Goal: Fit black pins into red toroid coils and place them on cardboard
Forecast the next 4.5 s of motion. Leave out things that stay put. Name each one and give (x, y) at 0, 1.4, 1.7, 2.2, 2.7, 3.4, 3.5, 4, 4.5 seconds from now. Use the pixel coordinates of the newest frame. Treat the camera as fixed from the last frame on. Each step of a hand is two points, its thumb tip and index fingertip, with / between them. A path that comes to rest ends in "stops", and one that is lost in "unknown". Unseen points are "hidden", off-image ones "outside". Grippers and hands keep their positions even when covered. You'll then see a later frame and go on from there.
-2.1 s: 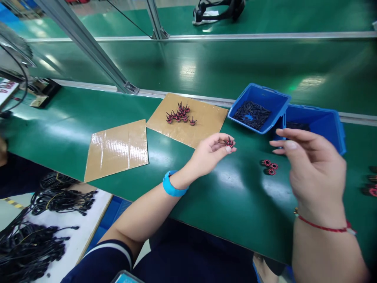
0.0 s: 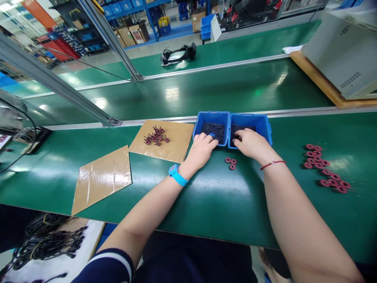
red toroid coil: (227, 160) (215, 158) (208, 157) (204, 154) (204, 156) (205, 156) (205, 156) (204, 155) (206, 158)
left hand: (214, 145)/(215, 145) (218, 161)/(218, 155) (208, 158)/(212, 157) (206, 155)/(208, 155) (206, 155)/(207, 155) (207, 156)/(207, 154) (207, 156)/(207, 154) (206, 155)/(207, 153) (208, 158)/(211, 157)
right hand: (235, 138)/(234, 135) (241, 133)/(235, 130) (220, 139)/(221, 139) (215, 145)/(216, 146) (215, 145)/(217, 146) (207, 152)/(209, 155) (207, 152)/(209, 156) (222, 137)/(225, 140) (214, 145)/(217, 148)

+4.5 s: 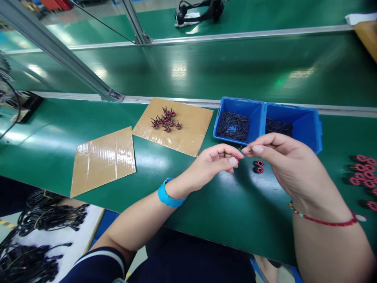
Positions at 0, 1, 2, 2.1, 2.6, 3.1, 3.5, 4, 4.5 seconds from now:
red toroid coil: (237, 160) (237, 159) (235, 154) (234, 153) (227, 147) (232, 154) stops
left hand: (243, 161)/(242, 159) (242, 161)/(242, 160) (240, 157)/(240, 153) (240, 157)/(239, 152) (230, 147)/(231, 144) (243, 159)/(233, 142) (242, 159)/(232, 153) (244, 161)/(232, 154) (237, 151)/(235, 152)
right hand: (249, 144)/(250, 148) (249, 147)/(249, 148) (244, 150)/(243, 150) (243, 148)/(242, 153) (237, 153)/(223, 142) (238, 150)/(237, 151) (239, 150)/(238, 153) (241, 151)/(243, 153) (254, 140)/(254, 141)

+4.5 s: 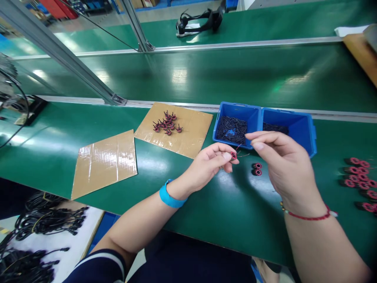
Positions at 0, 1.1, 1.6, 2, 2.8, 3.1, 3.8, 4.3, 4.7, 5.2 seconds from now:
red toroid coil: (233, 156) (213, 141) (216, 142) (231, 155) (224, 150) (230, 156) (229, 154) (232, 156) (234, 160) (225, 147)
left hand: (235, 154)/(233, 154) (212, 138)/(211, 140) (216, 141)/(216, 142) (233, 154)/(231, 151) (222, 150)/(223, 148) (230, 154)/(229, 153) (230, 153)/(229, 152) (232, 154)/(235, 154) (235, 156)/(236, 157) (224, 146)/(229, 142)
right hand: (251, 143)/(251, 144) (230, 130)/(228, 131) (243, 124)/(240, 124) (236, 156)/(232, 162) (231, 154)/(229, 153) (256, 144)/(255, 144) (250, 149)/(249, 149) (254, 147)/(251, 146) (252, 149)/(248, 149) (248, 153)/(241, 141)

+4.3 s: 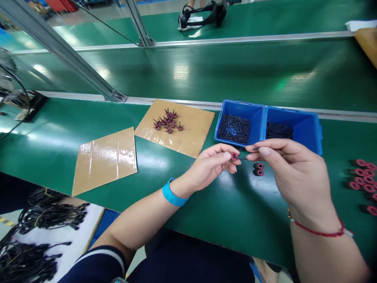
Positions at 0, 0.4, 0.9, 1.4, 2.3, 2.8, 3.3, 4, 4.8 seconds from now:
red toroid coil: (234, 156) (236, 160) (226, 147) (175, 116) (188, 125) (227, 157) (227, 157) (228, 156) (180, 131)
left hand: (235, 154)/(237, 154) (237, 157)/(239, 157) (226, 146)/(232, 141) (176, 113)/(178, 112) (198, 122)/(192, 120) (238, 162)/(230, 154) (238, 161)/(230, 153) (237, 163)/(230, 153) (181, 137)/(183, 135)
right hand: (257, 147)/(254, 146) (255, 150)/(251, 149) (250, 154)/(244, 141) (219, 150)/(215, 144) (214, 124)/(217, 125) (253, 151)/(254, 150) (253, 153)/(254, 151) (250, 156)/(246, 152) (280, 147)/(282, 135)

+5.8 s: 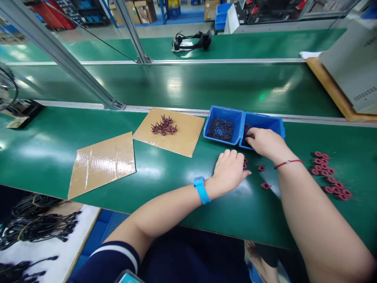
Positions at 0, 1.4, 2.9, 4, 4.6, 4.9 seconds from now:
left hand: (249, 172)/(239, 163) (224, 169)/(220, 161) (225, 173)/(222, 165) (225, 170)/(221, 164) (223, 169)/(220, 163) (222, 167)/(219, 161)
right hand: (248, 137)/(244, 137) (225, 158)/(224, 160) (226, 158)/(228, 161) (226, 155)/(224, 158) (223, 160)/(223, 162) (224, 159)/(223, 155)

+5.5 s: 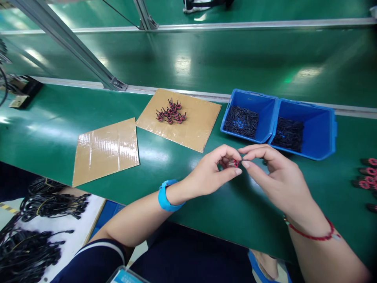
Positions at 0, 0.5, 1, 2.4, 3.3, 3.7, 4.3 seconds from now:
red toroid coil: (235, 164) (235, 163) (237, 159) (237, 157) (243, 164) (236, 157) (225, 144)
left hand: (245, 171)/(239, 164) (245, 170)/(241, 161) (243, 166)/(243, 156) (243, 164)/(236, 148) (243, 162)/(247, 163) (235, 154)/(242, 159) (224, 144)/(225, 143)
right hand: (242, 162)/(243, 162) (244, 160)/(244, 161) (245, 156)/(244, 159) (243, 161)/(238, 153) (246, 161)/(242, 161) (268, 121)/(260, 124) (241, 120)/(238, 124)

